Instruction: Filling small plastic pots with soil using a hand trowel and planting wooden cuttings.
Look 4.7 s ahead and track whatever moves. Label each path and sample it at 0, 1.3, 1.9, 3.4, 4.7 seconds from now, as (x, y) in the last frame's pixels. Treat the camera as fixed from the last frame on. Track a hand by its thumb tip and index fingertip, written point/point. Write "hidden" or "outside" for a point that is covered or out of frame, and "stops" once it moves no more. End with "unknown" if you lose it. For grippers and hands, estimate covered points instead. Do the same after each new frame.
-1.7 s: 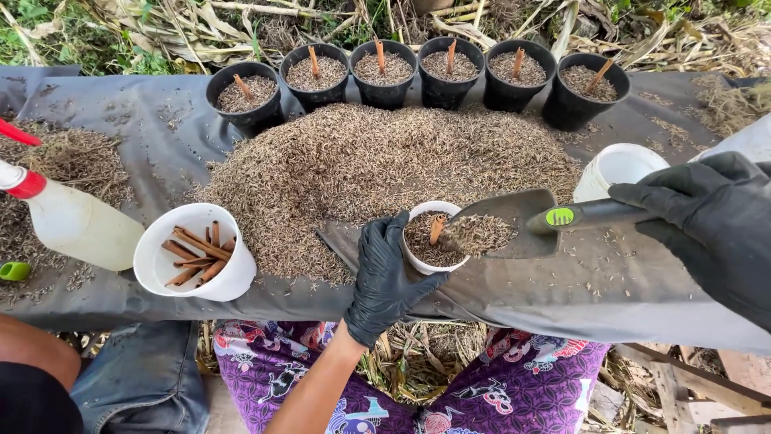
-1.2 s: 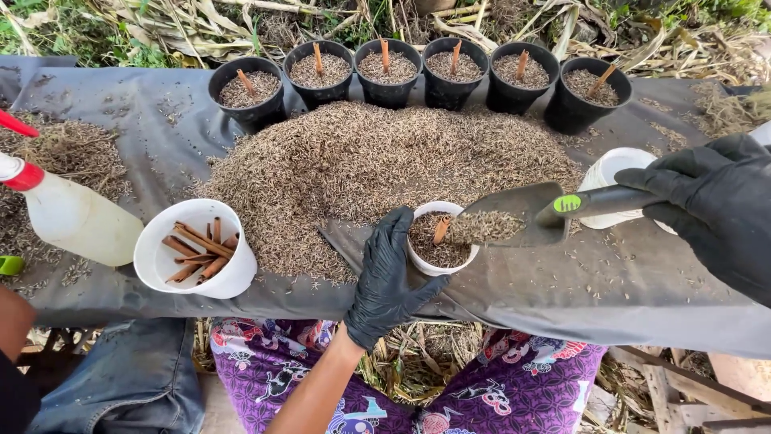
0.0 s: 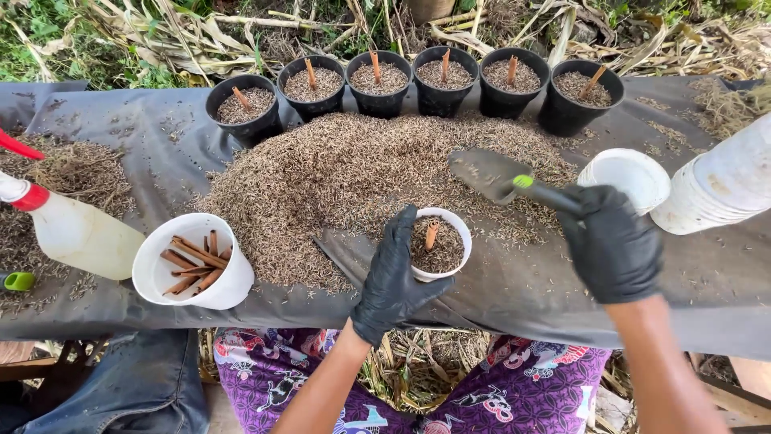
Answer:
hand trowel with black and green handle: (520, 183) (495, 201) stops
orange-brown wooden cutting: (431, 235) (431, 235) (491, 218) (457, 235) (455, 243)
left hand: (455, 276)/(411, 208) (458, 280)/(421, 207) (458, 276)/(413, 205) (465, 284)/(430, 213) (455, 279)/(412, 207)
right hand: (558, 206)/(572, 199) (459, 251)/(472, 202) (484, 216)/(491, 201) (454, 232)/(457, 228) (428, 245)/(438, 244)

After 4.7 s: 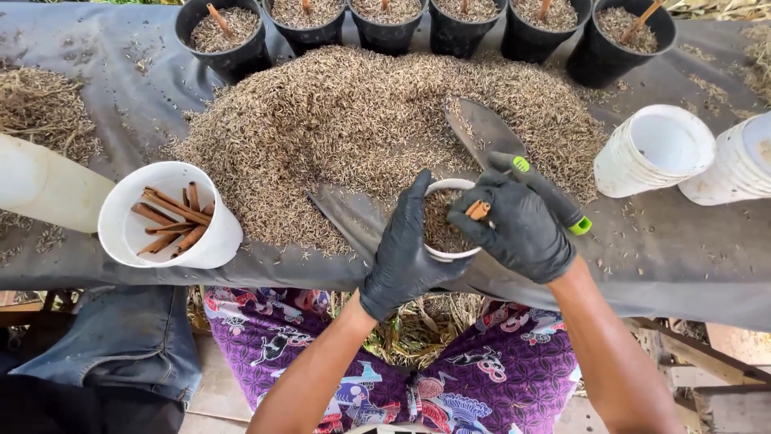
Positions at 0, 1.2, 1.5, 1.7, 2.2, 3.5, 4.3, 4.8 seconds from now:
left hand: (467, 249)/(426, 166) (462, 251)/(439, 172) (464, 273)/(439, 202) (474, 286)/(451, 228) (473, 258)/(463, 190) (442, 267)/(470, 206) (385, 205)/(423, 203) (382, 222)/(417, 203)
right hand: (443, 212)/(454, 212) (443, 203)/(448, 194) (496, 233)/(498, 182) (497, 246)/(490, 200) (462, 263)/(467, 216) (480, 231)/(483, 197) (460, 273)/(464, 236) (450, 278)/(465, 251)

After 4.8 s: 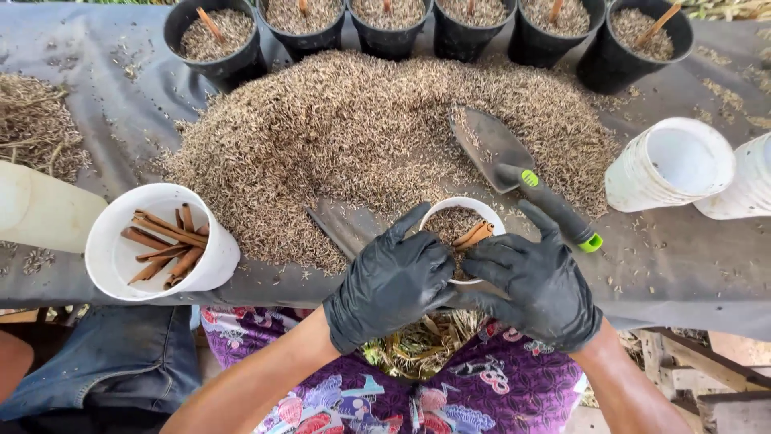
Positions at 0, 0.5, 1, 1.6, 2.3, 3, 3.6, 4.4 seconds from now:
left hand: (387, 250)/(423, 229) (406, 229)/(430, 224) (399, 240)/(423, 222) (351, 272)/(385, 219) (331, 277)/(355, 194) (352, 241)/(417, 226) (423, 235)/(427, 245) (341, 232)/(419, 203)
right hand: (458, 306)/(473, 275) (457, 301)/(471, 278) (448, 308)/(469, 254) (458, 301)/(478, 247) (459, 299)/(455, 220) (460, 305)/(465, 243) (454, 300)/(470, 271) (539, 252)/(524, 211)

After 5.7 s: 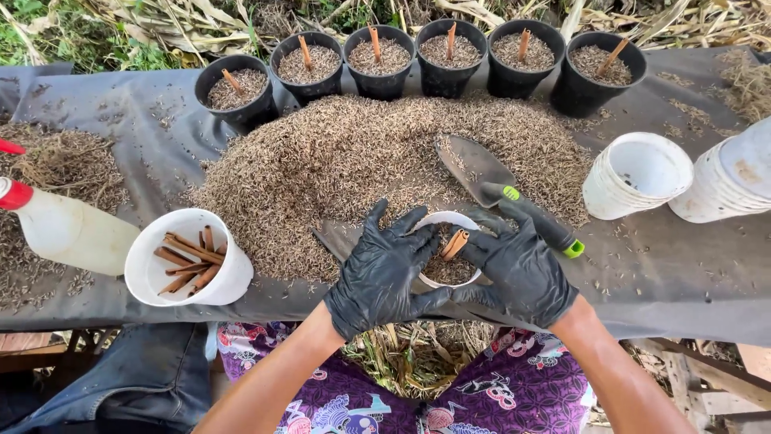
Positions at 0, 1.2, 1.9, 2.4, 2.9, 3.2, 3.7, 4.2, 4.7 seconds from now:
small white plastic pot with soil: (448, 251) (448, 251) (444, 255) (440, 249) (435, 250) (437, 251) (433, 242) (434, 240) (368, 129)
orange-brown wooden cutting: (455, 245) (455, 245) (455, 245) (455, 245) (455, 245) (455, 245) (455, 245) (455, 245) (388, 107)
left hand: (447, 303)/(455, 236) (441, 296)/(438, 257) (449, 291)/(409, 229) (435, 285)/(404, 224) (422, 278)/(393, 219) (429, 278)/(400, 216) (425, 267)/(393, 210) (408, 267)/(367, 208) (389, 261)/(348, 206)
right hand: (440, 301)/(447, 245) (523, 237)/(532, 200) (461, 283)/(468, 246) (456, 291)/(468, 241) (461, 285)/(468, 241) (461, 291)/(471, 253) (454, 289)/(468, 248) (465, 263)/(464, 244) (405, 151)/(409, 130)

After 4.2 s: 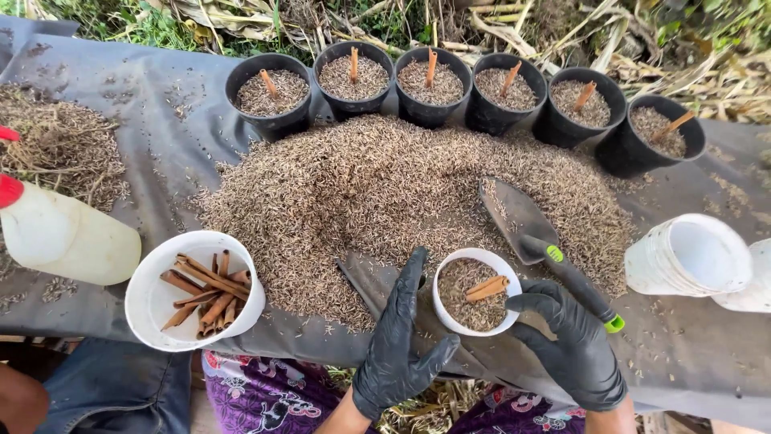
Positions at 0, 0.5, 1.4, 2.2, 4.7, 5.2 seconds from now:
small white plastic pot with soil: (476, 294) (422, 164) (338, 67) (308, 53) (319, 56) (319, 56)
orange-brown wooden cutting: (487, 288) (449, 141) (343, 31) (307, 16) (313, 21) (313, 21)
left hand: (457, 333)/(419, 259) (437, 323)/(403, 257) (439, 323)/(433, 272) (440, 321)/(434, 274) unknown
right hand: (506, 323)/(511, 306) (462, 195)/(473, 175) (359, 82)/(374, 72) (331, 79)/(334, 32) unknown

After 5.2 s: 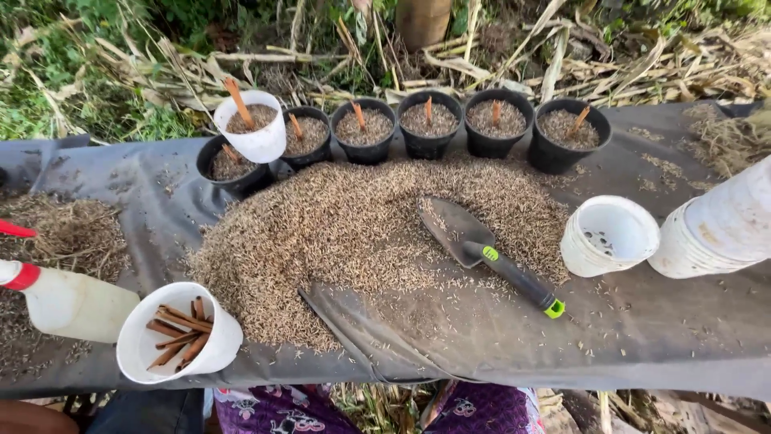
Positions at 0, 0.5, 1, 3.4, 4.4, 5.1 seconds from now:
spray bottle with red trigger: hidden hidden hidden hidden outside (432, 325)

